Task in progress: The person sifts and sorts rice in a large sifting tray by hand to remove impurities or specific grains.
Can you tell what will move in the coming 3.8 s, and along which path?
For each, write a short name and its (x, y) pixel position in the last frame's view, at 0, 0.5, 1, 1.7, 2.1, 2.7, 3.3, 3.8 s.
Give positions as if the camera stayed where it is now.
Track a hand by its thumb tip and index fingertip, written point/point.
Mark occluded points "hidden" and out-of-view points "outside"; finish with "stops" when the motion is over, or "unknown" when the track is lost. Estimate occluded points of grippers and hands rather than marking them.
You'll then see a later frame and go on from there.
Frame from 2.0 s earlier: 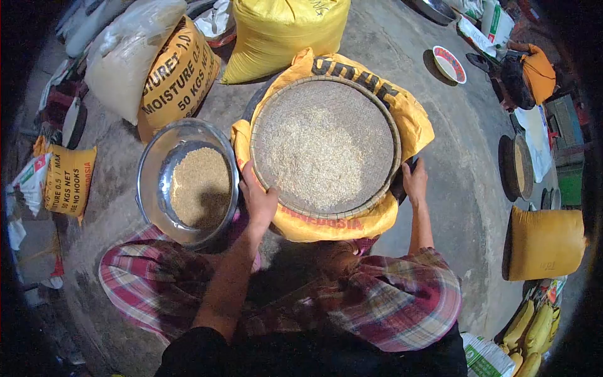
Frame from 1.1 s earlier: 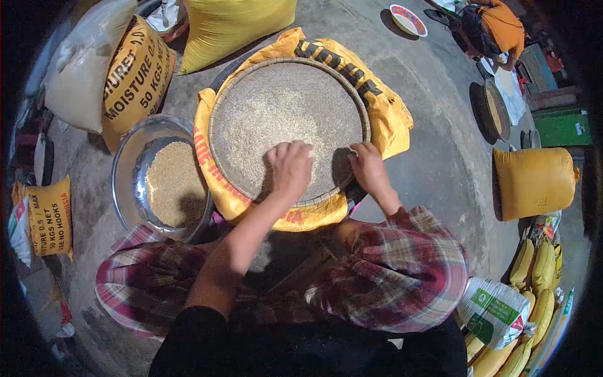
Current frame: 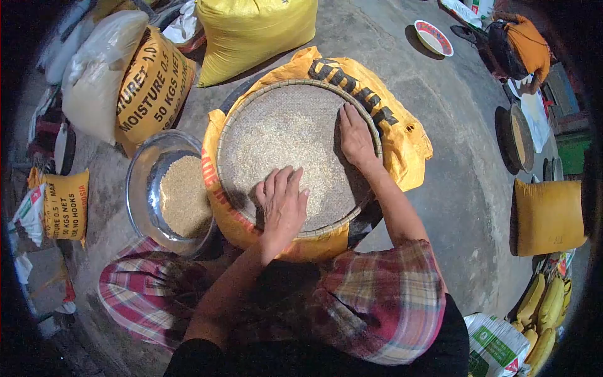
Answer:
left hand: (305, 193)/(299, 169) (305, 206)/(302, 182) (281, 186)/(275, 166) (282, 192)/(278, 172) (292, 197)/(290, 177) (311, 174)/(321, 180) (192, 202)/(186, 198) (236, 169)/(236, 166)
right hand: (346, 127)/(343, 108) (320, 144)/(313, 135) (343, 178)/(336, 156) (344, 185)/(339, 167) (325, 174)/(324, 162) (331, 195)/(327, 187) (327, 180)/(325, 175) (255, 183)/(248, 174)

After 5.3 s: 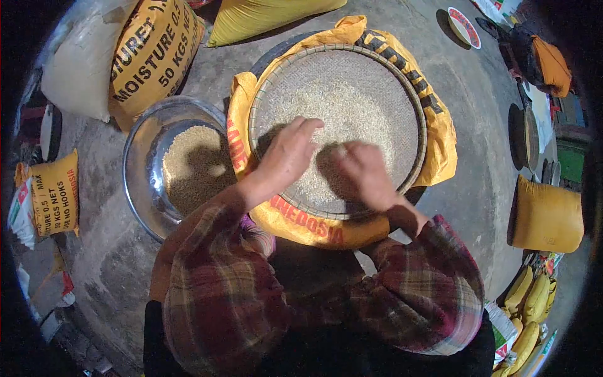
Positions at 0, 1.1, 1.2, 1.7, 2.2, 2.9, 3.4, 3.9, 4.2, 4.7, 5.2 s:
left hand: (314, 144)/(321, 125) (307, 168)/(302, 166) (311, 163)/(307, 159) (303, 145)/(301, 145) (289, 132)/(287, 127) (295, 146)/(284, 147) (287, 140)/(289, 143) (295, 155)/(290, 153) (285, 142)/(286, 140) (274, 128)/(273, 124) (291, 128)/(282, 127)
right hand: (343, 173)/(337, 154) (346, 199)/(334, 188) (351, 193)/(341, 183) (388, 134)/(385, 129) (361, 143)/(359, 141) (319, 157)/(322, 156) (326, 163)/(325, 164) (312, 157)/(316, 154) (326, 154)/(324, 156) (313, 157)/(315, 157) (308, 158)/(311, 155)

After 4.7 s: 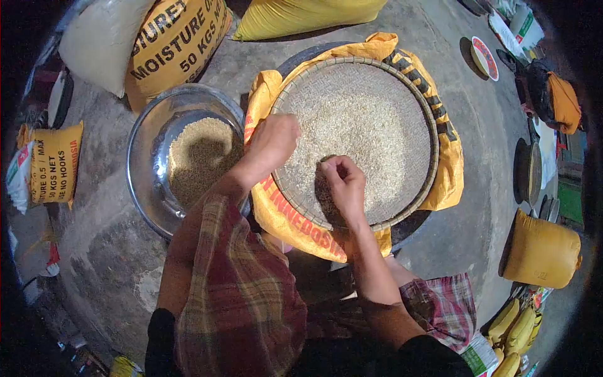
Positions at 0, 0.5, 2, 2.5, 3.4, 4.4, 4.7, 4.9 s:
left hand: (291, 131)/(290, 128) (309, 135)/(300, 132) (293, 164)/(288, 159) (301, 166)/(300, 165) (311, 153)/(320, 157) (261, 130)/(259, 108) (325, 140)/(329, 126) (331, 169)/(338, 155)
right hand: (326, 167)/(328, 167) (321, 167)/(324, 165) (315, 178)/(320, 173) (326, 166)/(327, 164) (330, 175)/(334, 175) (390, 129)/(390, 132) (399, 128)/(399, 126) (376, 114)/(376, 111)

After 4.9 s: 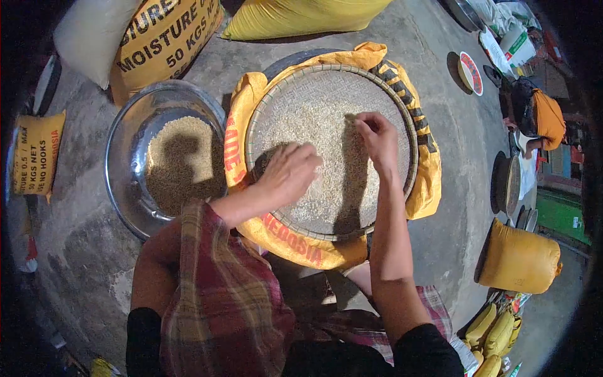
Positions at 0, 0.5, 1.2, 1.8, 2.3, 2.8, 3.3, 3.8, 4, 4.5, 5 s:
left hand: (310, 175)/(317, 162) (324, 166)/(327, 159) (313, 170)/(322, 180) (311, 170)/(320, 179) (305, 164)/(316, 170) (176, 132)/(185, 133) (197, 137)/(192, 130) (328, 121)/(333, 108) (353, 150)/(357, 128) (324, 129)/(326, 120) (328, 141)/(332, 133)
right hand: (359, 122)/(358, 119) (367, 159)/(367, 159) (375, 119)/(380, 119) (383, 116)/(386, 115) (353, 166)/(356, 164) (331, 173)/(330, 156) (378, 149)/(379, 142) (380, 153)/(381, 156) (380, 155)/(380, 152) (362, 158)/(361, 153) (341, 163)/(339, 144)

